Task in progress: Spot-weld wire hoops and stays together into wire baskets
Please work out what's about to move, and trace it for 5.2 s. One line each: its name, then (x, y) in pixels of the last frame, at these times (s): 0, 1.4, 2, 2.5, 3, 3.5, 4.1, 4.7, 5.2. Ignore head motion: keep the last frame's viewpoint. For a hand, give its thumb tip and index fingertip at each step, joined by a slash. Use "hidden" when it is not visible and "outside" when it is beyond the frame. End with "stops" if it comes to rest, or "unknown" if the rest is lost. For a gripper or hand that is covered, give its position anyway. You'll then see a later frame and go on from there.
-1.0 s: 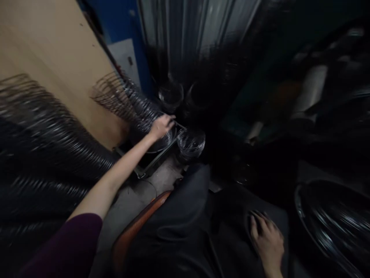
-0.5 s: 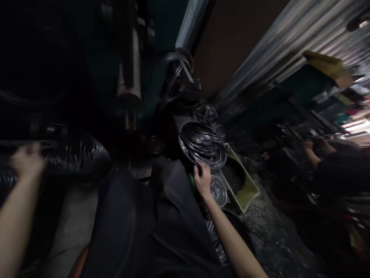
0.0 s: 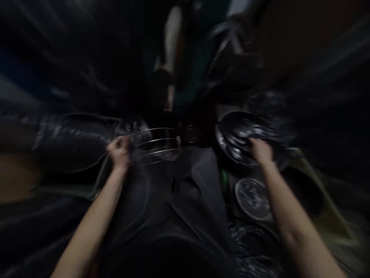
round wire basket frame: (153, 146) (177, 171) (177, 169) (172, 149) (166, 138) (164, 134) (163, 128) (159, 123) (162, 126)
thin wire hoop: hidden (209, 134) (198, 136) (182, 114) (170, 117) (167, 114) hidden hidden hidden
left hand: (137, 139)/(140, 145) (184, 127)/(195, 143) (171, 175)/(171, 156) (165, 151)/(165, 136) (160, 142)/(159, 127) (159, 139)/(157, 123) (157, 132)/(154, 115) (157, 129)/(153, 111) (159, 124)/(153, 107)
right hand: (247, 145)/(245, 147) (203, 143)/(190, 144) (182, 145)/(184, 145) (174, 113)/(178, 116) (165, 109)/(170, 112) (162, 103)/(167, 107) (157, 95)/(165, 99) (156, 95)/(167, 99) (183, 93)/(183, 95)

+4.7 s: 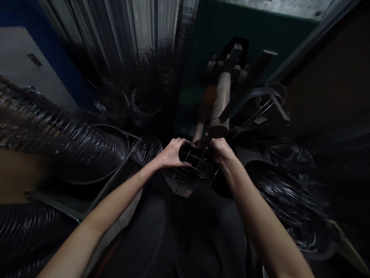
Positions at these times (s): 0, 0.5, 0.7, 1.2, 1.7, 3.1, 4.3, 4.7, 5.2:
round wire basket frame: (195, 161) (197, 164) (201, 175) (196, 221) (195, 219) (188, 228) (192, 162) stops
thin wire hoop: hidden hidden (203, 153) (200, 183) (198, 176) (188, 190) hidden hidden hidden
thin wire hoop: hidden hidden hidden hidden (336, 214) (199, 195) hidden hidden hidden
left hand: (192, 166)/(191, 146) (197, 162)/(191, 142) (191, 178)/(188, 159) (182, 218)/(180, 198) (176, 220)/(176, 200) (176, 231)/(177, 192) (183, 164)/(186, 146) (183, 164)/(186, 145) (183, 164)/(184, 143)
right hand: (201, 133)/(208, 138) (226, 137)/(226, 138) (283, 182)/(282, 180) (319, 209)/(313, 204) (325, 220)/(319, 217) (200, 209)/(201, 203) (207, 137)/(209, 140) (205, 137)/(209, 138) (203, 136)/(209, 139)

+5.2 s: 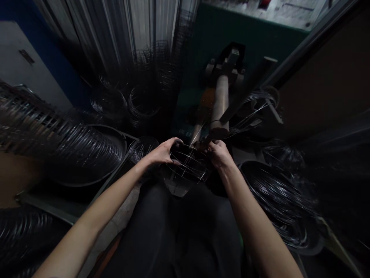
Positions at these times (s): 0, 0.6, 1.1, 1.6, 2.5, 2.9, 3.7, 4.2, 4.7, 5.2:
round wire basket frame: (188, 163) (189, 165) (188, 188) (207, 252) (198, 249) (191, 244) (184, 246) (192, 225) (203, 179) (201, 168)
thin wire hoop: hidden hidden (201, 161) (205, 187) hidden hidden (193, 197) (189, 190) hidden hidden
thin wire hoop: hidden hidden (210, 162) (205, 195) hidden hidden (201, 200) (208, 188) (215, 153) hidden
left hand: (182, 165)/(183, 144) (180, 167)/(183, 145) (175, 184)/(184, 169) (174, 200)/(177, 177) (217, 205)/(211, 205) (214, 197)/(205, 195) (184, 253)/(184, 216) (185, 222)/(185, 201) (194, 180)/(193, 161) (194, 169)/(192, 149)
right hand: (202, 137)/(207, 140) (200, 139)/(205, 139) (216, 138)/(217, 147) (232, 198)/(226, 193) (211, 181)/(208, 183) (207, 188)/(202, 181) (185, 226)/(188, 228) (198, 195)/(202, 194) (205, 148)/(207, 149) (205, 139)/(206, 142)

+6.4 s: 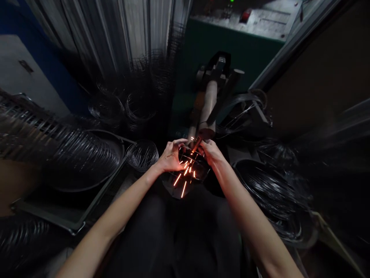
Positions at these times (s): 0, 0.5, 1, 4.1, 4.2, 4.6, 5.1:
round wire basket frame: (194, 163) (193, 165) (188, 163) outside outside (189, 275) (186, 272)
thin wire hoop: hidden hidden hidden (196, 200) (199, 204) (187, 203) (187, 200)
thin wire hoop: hidden hidden hidden (197, 202) (200, 206) (189, 205) (188, 202)
left hand: (187, 163)/(186, 141) (183, 164)/(178, 140) (180, 161)/(176, 145) unknown
right hand: (194, 136)/(199, 141) (199, 135)/(204, 139) (194, 137)/(201, 140) (212, 195)/(208, 195) (210, 194)/(206, 193) (205, 191)/(197, 177) (205, 191)/(198, 178)

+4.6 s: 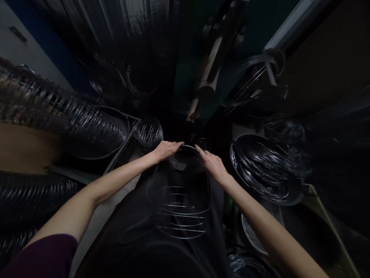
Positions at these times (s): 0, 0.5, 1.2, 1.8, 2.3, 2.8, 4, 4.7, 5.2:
round wire basket frame: (182, 212) (180, 211) (183, 211) (185, 202) (182, 197) (182, 198) (182, 192) (178, 185) (183, 188)
thin wire hoop: (184, 166) (184, 165) (182, 165) (183, 144) (184, 141) (184, 140) (183, 139) (182, 137) (186, 139)
thin wire hoop: (185, 168) (185, 166) (183, 166) (184, 146) (186, 142) (185, 142) (184, 141) (183, 139) (187, 140)
left hand: (178, 149)/(182, 143) (181, 148)/(182, 144) (178, 148)/(180, 145) (183, 124)/(180, 126) (184, 121)/(182, 122) (183, 119)/(184, 119) (183, 119)/(183, 118) (183, 117)/(180, 118) (182, 118)/(178, 121)
right hand: (200, 156)/(194, 145) (201, 157)/(195, 147) (198, 154)/(191, 145) (200, 131)/(197, 125) (201, 127)/(198, 122) (199, 125)/(196, 121) (199, 124)/(196, 122) (197, 121)/(196, 125) (201, 122)/(198, 129)

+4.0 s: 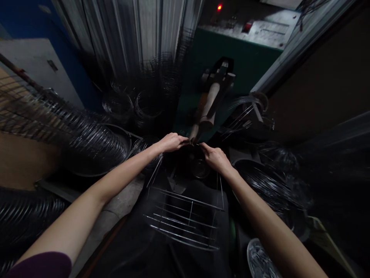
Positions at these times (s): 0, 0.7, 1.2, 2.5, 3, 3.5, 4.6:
round wire basket frame: (185, 220) (180, 211) (186, 215) (184, 215) (167, 188) (188, 171) (170, 156)
thin wire hoop: (187, 163) (186, 161) (190, 163) (201, 164) (192, 159) (209, 166) (190, 150)
thin wire hoop: (188, 164) (187, 163) (191, 164) (202, 166) (192, 160) (210, 171) (192, 155)
left hand: (188, 144)/(188, 143) (188, 142)/(185, 143) (188, 143)/(184, 146) (150, 186)/(151, 192) (153, 168)/(157, 172) (182, 158)/(182, 165) (157, 149)/(161, 157)
right hand: (203, 149)/(200, 147) (200, 147)/(200, 150) (204, 148)/(202, 154) (231, 168)/(224, 174) (263, 240)/(262, 238) (260, 260)/(261, 258) (197, 153)/(200, 155)

